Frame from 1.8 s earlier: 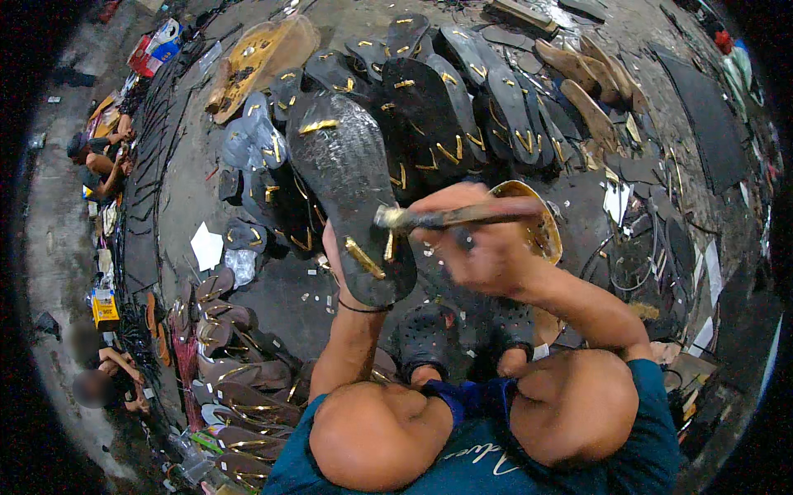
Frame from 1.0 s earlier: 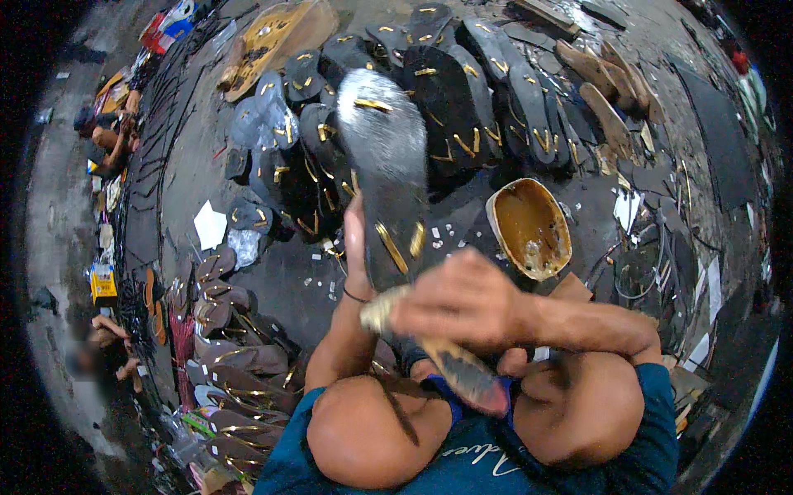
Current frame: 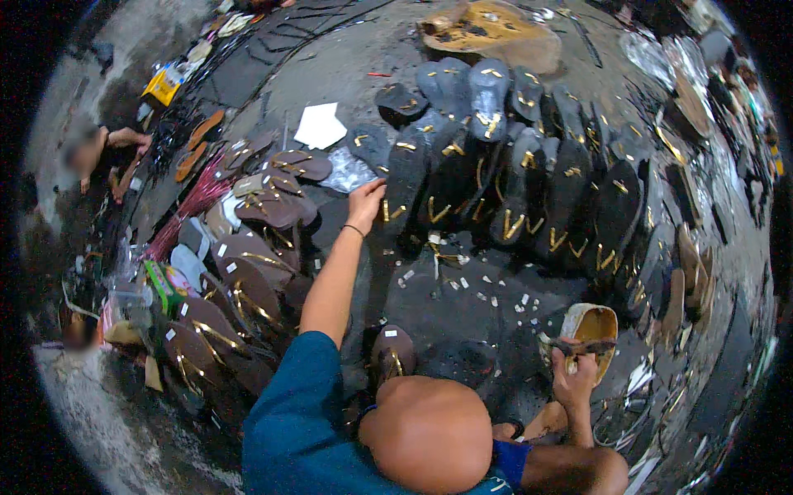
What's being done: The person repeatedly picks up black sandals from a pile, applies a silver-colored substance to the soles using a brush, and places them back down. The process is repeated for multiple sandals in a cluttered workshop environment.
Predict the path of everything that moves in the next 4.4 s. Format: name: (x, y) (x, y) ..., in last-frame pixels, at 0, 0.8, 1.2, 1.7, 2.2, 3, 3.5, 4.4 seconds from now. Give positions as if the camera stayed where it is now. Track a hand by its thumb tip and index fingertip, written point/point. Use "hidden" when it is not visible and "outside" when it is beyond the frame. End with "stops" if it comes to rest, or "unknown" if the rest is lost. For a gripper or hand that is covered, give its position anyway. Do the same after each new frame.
wooden-handled glue brush: (580, 346) (618, 342) (609, 378) (648, 339) (642, 287) (556, 352) (628, 376) (609, 345)
black-soled sandal with gold straps: hidden (255, 165) (466, 325) (511, 323) (534, 300) (514, 275) (462, 327) (548, 232)
left hand: (384, 188)/(385, 181) (254, 180)/(253, 176) (445, 331)/(453, 319) (522, 310)/(531, 304) (527, 262)/(550, 269) (486, 229)/(505, 231) (428, 300)/(452, 313) (502, 217)/(542, 228)
right hand: (556, 353)/(563, 343) (608, 341)/(612, 336) (589, 383)/(598, 381) (630, 342)/(634, 324) (617, 286)/(625, 273) (542, 345)/(548, 333) (610, 371)/(619, 365) (561, 351)/(573, 331)

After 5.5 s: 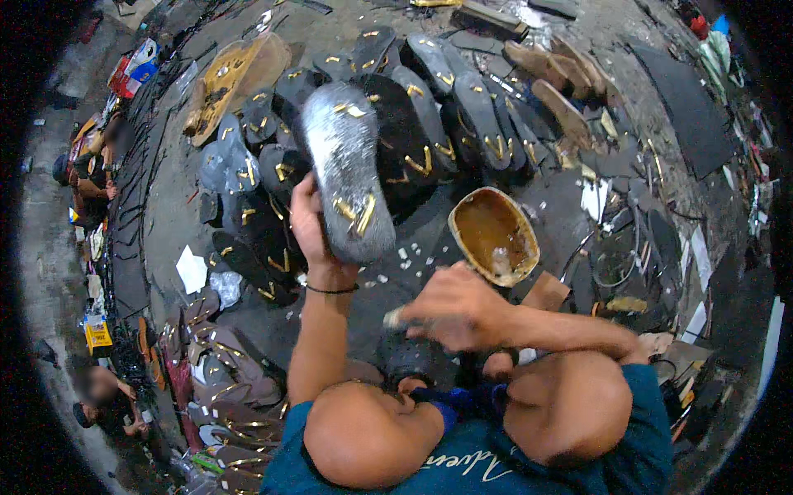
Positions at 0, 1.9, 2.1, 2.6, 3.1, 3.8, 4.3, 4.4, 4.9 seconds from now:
wooden-handled glue brush: (428, 322) (559, 251) (557, 247) (539, 252) (545, 238) (425, 151) (415, 149) (397, 142) (508, 213)
black-soled sandal with gold straps: (347, 171) (454, 110) stops
black-soled sandal with gold straps: hidden (159, 324) (249, 295) (400, 289) (412, 273) (357, 272) (357, 270) (351, 275) (361, 323)
black-soled sandal with gold straps: hidden hidden (225, 331) (290, 327) stops
left hand: (320, 173)/(351, 154) (183, 337)/(182, 333) (291, 340)/(280, 336) (402, 312)/(398, 299) (427, 275)/(406, 251) (318, 249)/(351, 221) (309, 252)/(344, 222) (302, 258)/(334, 228) (311, 315)/(337, 299)
right hand: (431, 329)/(413, 316) (545, 256)/(556, 247) (540, 267)/(556, 256) (530, 277)/(549, 266) (524, 253)/(519, 244) (392, 183)/(383, 162) (379, 184)/(376, 169) (388, 175)/(384, 159) (492, 222)/(496, 211)

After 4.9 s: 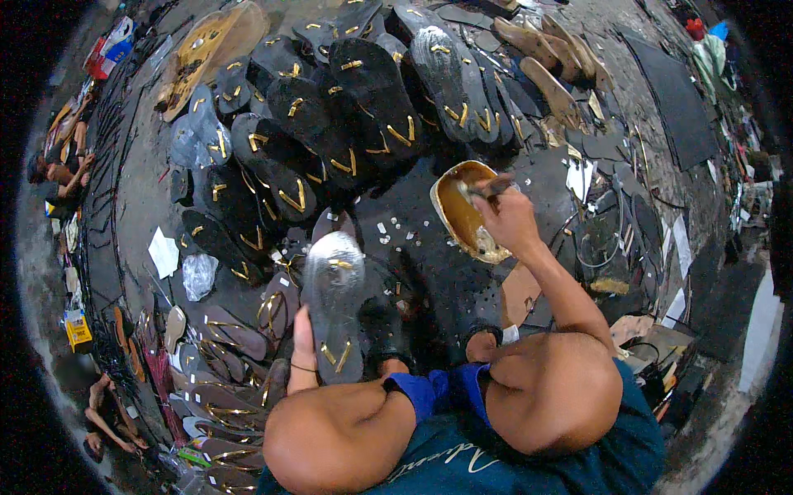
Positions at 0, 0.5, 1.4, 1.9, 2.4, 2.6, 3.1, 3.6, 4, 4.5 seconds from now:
wooden-handled glue brush: (489, 187) (495, 216) (381, 305) (366, 228) (441, 219) (447, 222) (490, 196) (518, 221) (366, 189) (379, 275)
black-soled sandal with gold straps: (336, 303) (314, 259) (310, 182) (362, 196) (182, 234) (163, 227) (168, 206) stops
black-soled sandal with gold straps: (262, 313) (262, 313) (262, 313) (262, 313) (262, 313) (262, 313) (287, 268) (312, 255) (324, 283) (333, 238)
left hand: (284, 297)/(310, 279) (283, 258)/(313, 238) (276, 218)/(313, 200) (309, 208)/(336, 193) (185, 255)/(189, 240) (166, 245)/(166, 233) (335, 279)/(326, 266) (353, 250)/(332, 220) (312, 203)/(342, 187) (294, 229)/(321, 204)
right hand: (473, 196)/(476, 185) (474, 254)/(471, 238) (361, 294)/(323, 284) (361, 263)/(322, 246) (422, 245)/(419, 229) (429, 246)/(428, 230) (493, 197)/(497, 188) (520, 218)/(511, 215) (367, 223)/(352, 206) (376, 267)/(360, 253)

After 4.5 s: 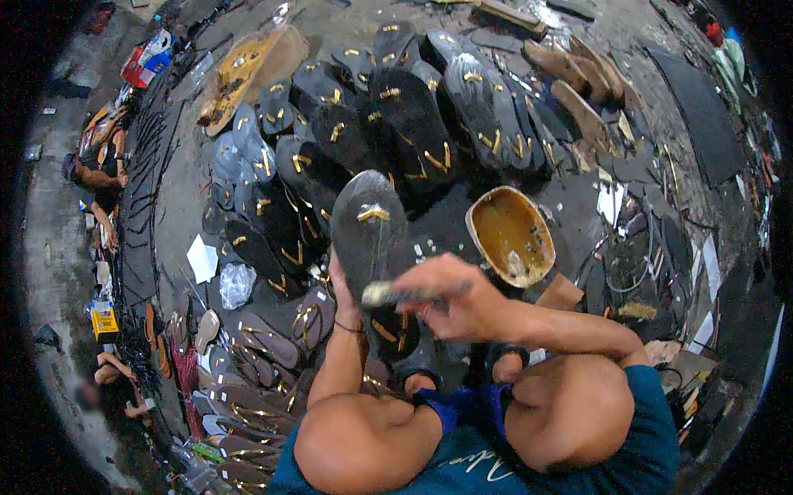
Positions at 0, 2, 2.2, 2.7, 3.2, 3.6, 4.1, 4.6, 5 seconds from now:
wooden-handled glue brush: (415, 293) (425, 289) (415, 374) (391, 287) (434, 353) (468, 264) (544, 216) (549, 244) (555, 228)
black-soled sandal with gold straps: (374, 257) (332, 221) (333, 217) (367, 230) (329, 220) (254, 244) (219, 214) stops
black-soled sandal with gold straps: (312, 318) (312, 318) (312, 318) (312, 318) (312, 318) (312, 318) (312, 318) (370, 308) (402, 291)
left hand: (337, 247)/(364, 224) (305, 228)/(331, 210) (310, 233)/(339, 216) (330, 229)/(361, 210) (305, 226)/(332, 208) (256, 255)/(265, 233) (270, 258)/(270, 248) (374, 328)/(367, 311) (420, 319)/(428, 289)
right hand: (413, 286)/(399, 272) (408, 304)/(384, 279) (397, 339)/(364, 328) (385, 313)/(350, 297) (405, 331)/(377, 314) (450, 293)/(445, 279) (512, 229)/(513, 221) (548, 256)/(558, 250) (558, 222)/(543, 228)

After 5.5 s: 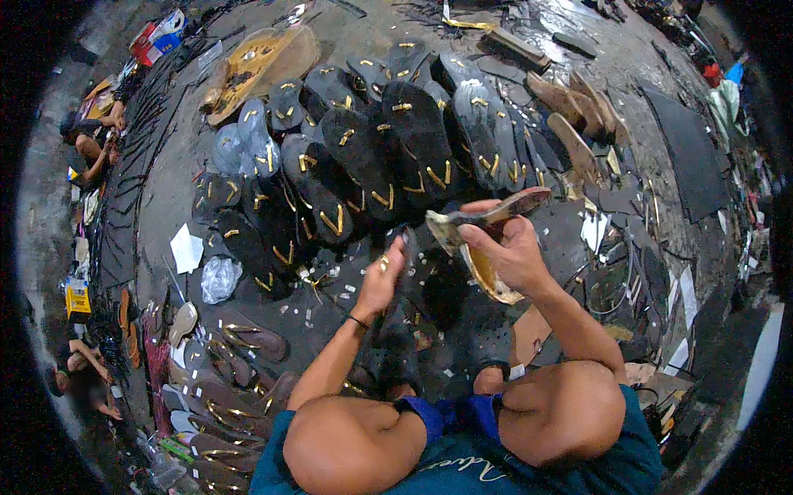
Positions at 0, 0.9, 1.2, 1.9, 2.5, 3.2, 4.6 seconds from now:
wooden-handled glue brush: (489, 214) (466, 156) (429, 205) (545, 303) (419, 349) (430, 247) (548, 233)
black-soled sandal with gold straps: (396, 272) (396, 273) (373, 272) (366, 326) (329, 230) (406, 231) (229, 156)
left hand: (399, 254)/(406, 241) (349, 243)/(391, 227) (327, 250)/(355, 229) (325, 325)/(353, 317) (310, 231)/(351, 216) (346, 239)/(373, 234) (255, 331)/(246, 334)
right hand: (468, 229)/(467, 212) (433, 183)/(432, 171) (424, 221)/(419, 207) (545, 302)/(548, 292) (415, 331)/(389, 317) (393, 290)/(362, 275) (524, 252)/(530, 242)

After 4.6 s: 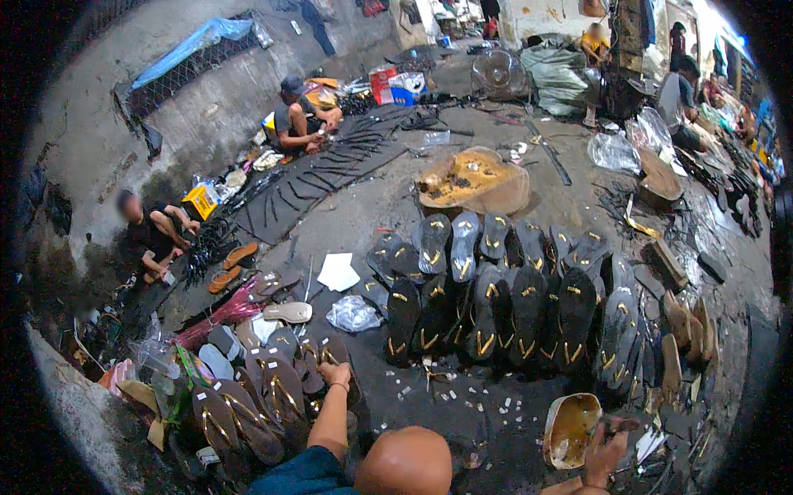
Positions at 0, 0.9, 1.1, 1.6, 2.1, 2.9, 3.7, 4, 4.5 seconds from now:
wooden-handled glue brush: (616, 427) (588, 380) (539, 396) (577, 347) (478, 441) (601, 410) (496, 452) (475, 465) (542, 394)
black-soled sandal with gold straps: (336, 365) (501, 410) (502, 405) (502, 406) (451, 368) (487, 369) (501, 342) (516, 346) (506, 343)
left hand: (343, 364)/(333, 360) (502, 366)/(521, 368) (497, 361)/(521, 361) (491, 362)/(519, 364) (449, 344)/(483, 343) (470, 363)/(495, 373) (468, 339)/(499, 345) (499, 336)/(523, 347) (480, 345)/(509, 350)
right hand: (590, 434)/(599, 429) (562, 388)/(566, 371) (531, 391)/(534, 374) (550, 369)/(558, 353) (488, 449)/(489, 435) (571, 419)/(575, 408) (492, 431)/(490, 409) (482, 447)/(475, 431) (535, 387)/(537, 371)

